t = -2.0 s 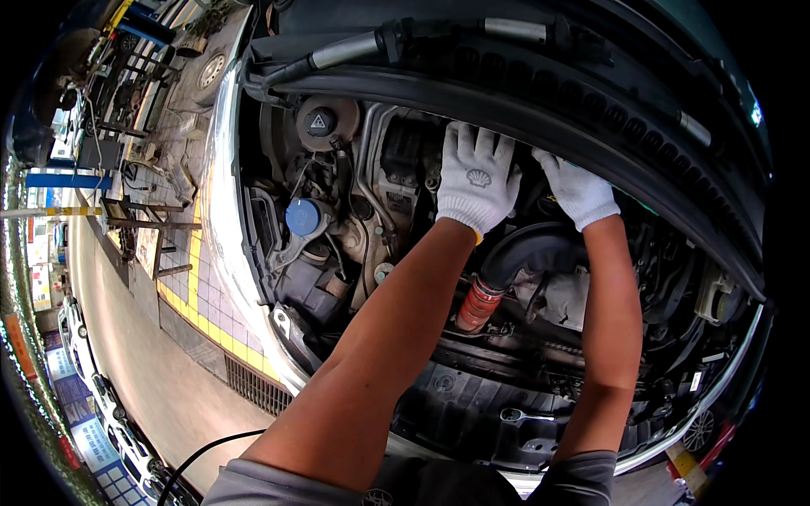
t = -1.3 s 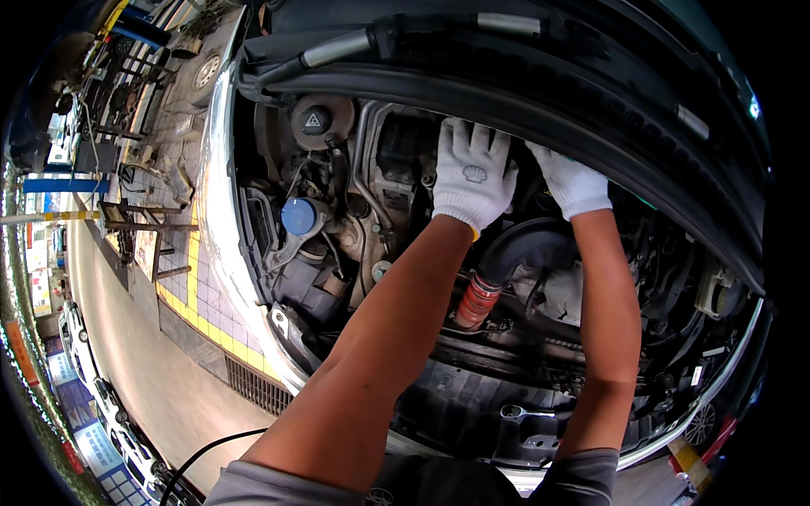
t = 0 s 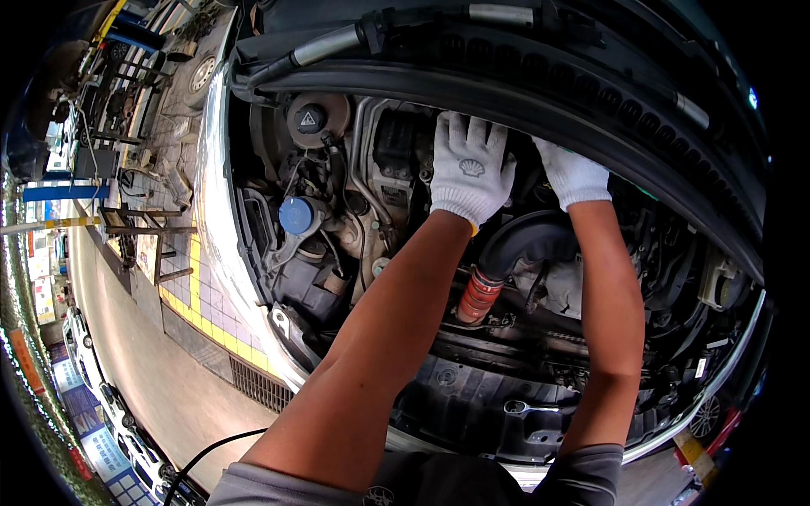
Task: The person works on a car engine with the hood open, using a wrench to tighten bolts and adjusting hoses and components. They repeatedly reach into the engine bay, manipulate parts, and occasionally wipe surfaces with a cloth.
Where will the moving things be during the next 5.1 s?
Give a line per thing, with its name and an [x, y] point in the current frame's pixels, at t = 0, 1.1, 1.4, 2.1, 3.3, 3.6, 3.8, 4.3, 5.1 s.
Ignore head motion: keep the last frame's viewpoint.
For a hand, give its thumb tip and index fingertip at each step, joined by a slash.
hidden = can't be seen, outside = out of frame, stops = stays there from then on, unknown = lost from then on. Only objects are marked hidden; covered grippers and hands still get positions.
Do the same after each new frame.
right hand: [534, 131]/[544, 120] [527, 139]/[534, 124] [533, 135]/[539, 119] [534, 131]/[534, 109] [527, 132]/[534, 116] [531, 135]/[534, 118] [530, 133]/[533, 114] [527, 136]/[529, 115] [533, 127]/[532, 109]

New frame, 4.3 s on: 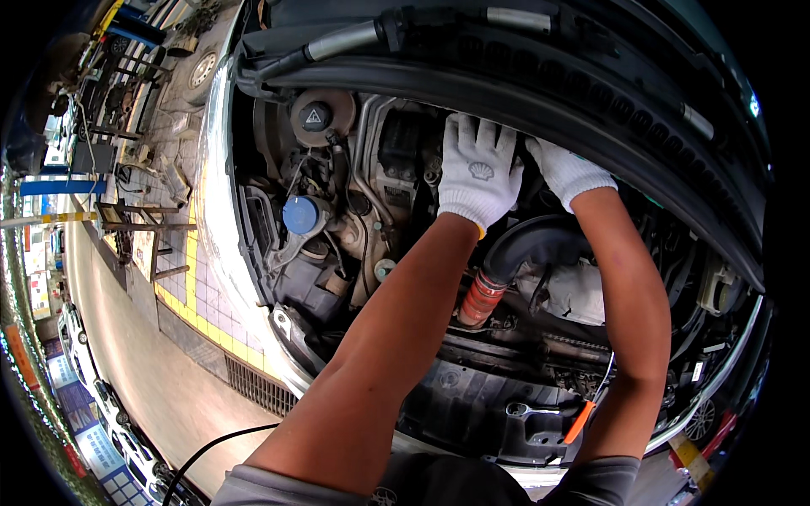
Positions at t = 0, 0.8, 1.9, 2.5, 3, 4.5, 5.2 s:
right hand: [533, 140]/[535, 118] [538, 130]/[538, 112] [536, 123]/[539, 108] [533, 130]/[534, 107] [534, 119]/[541, 106] [530, 124]/[537, 108] [528, 116]/[535, 102]

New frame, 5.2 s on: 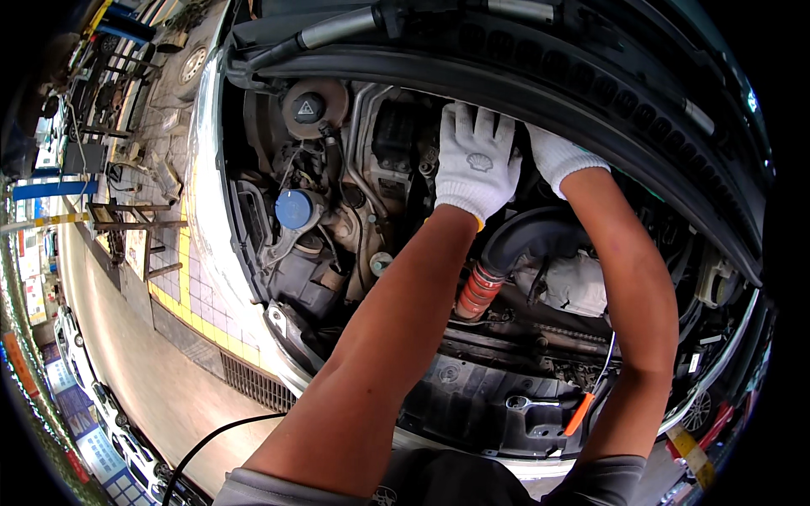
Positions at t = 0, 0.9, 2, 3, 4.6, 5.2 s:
left hand: [517, 152]/[504, 108] [518, 153]/[505, 109] [544, 156]/[530, 130] [552, 152]/[540, 129] [546, 146]/[548, 128] [546, 148]/[544, 129]
right hand: [526, 108]/[532, 94] [532, 121]/[533, 104] [523, 319]/[534, 296] [531, 386]/[534, 370] [572, 164]/[586, 159] [576, 172]/[583, 167]

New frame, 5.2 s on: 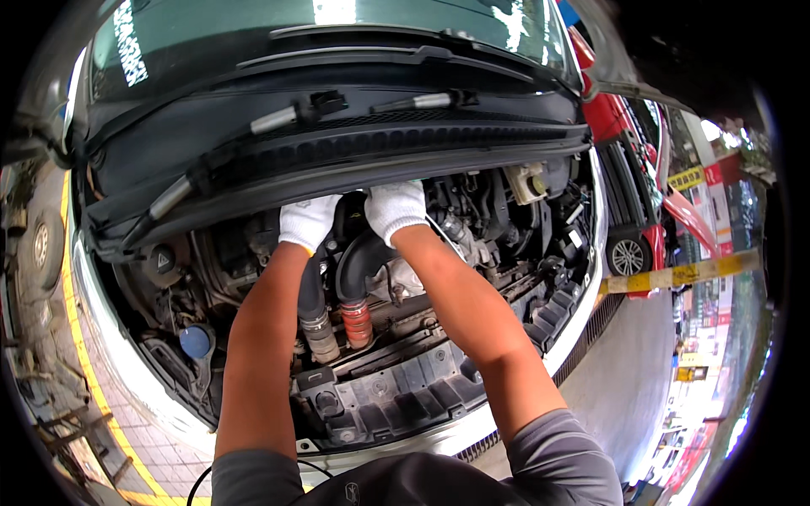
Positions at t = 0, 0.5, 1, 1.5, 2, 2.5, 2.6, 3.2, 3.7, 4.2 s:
ratchet wrench with black grip: hidden [342, 206] [357, 208] [376, 204] [341, 198] [373, 274] [380, 290] [421, 377] stops
left hand: [339, 195]/[331, 182] [327, 194]/[324, 183] [333, 194]/[323, 177] [335, 191]/[330, 179] [335, 196]/[320, 178] [330, 191]/[322, 180] [328, 189]/[319, 176] [342, 196]/[335, 181] [318, 208]/[318, 195] [318, 208]/[317, 199]
right hand: [366, 198]/[371, 191] [353, 220]/[361, 214] [371, 220]/[371, 217] [374, 216]/[377, 213] [350, 204]/[363, 202] [347, 266]/[365, 271] [374, 341]/[383, 332] [351, 255]/[356, 225] [334, 187]/[337, 191] [339, 184]/[337, 190]

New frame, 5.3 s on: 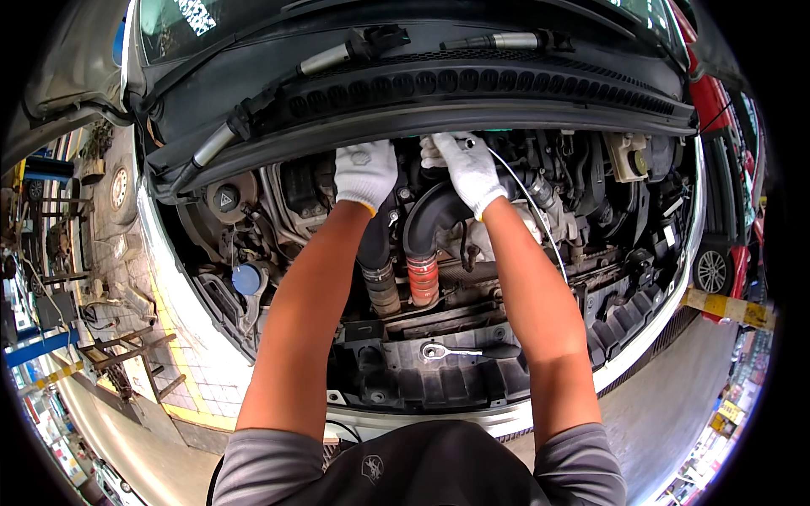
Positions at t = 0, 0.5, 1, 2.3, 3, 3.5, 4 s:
flexible pickup tool with orange handle: [542, 218] [542, 218] [542, 218] [473, 174] [533, 210] [576, 248] [595, 259]
long metal socket extension: [467, 143] [394, 337] [395, 364] [393, 346] [391, 350] [432, 279] [475, 176]
left hand: [390, 148]/[383, 132] [401, 288]/[397, 272] [380, 350]/[373, 341] [369, 354]/[368, 341] [375, 355]/[374, 340] [404, 258]/[419, 243] [449, 159]/[463, 149]
right hand: [435, 130]/[425, 141] [505, 232]/[514, 201] [515, 208]/[528, 187] [456, 134]/[453, 145] [507, 149]/[486, 162] [553, 189]/[531, 198] [566, 199]/[545, 205]

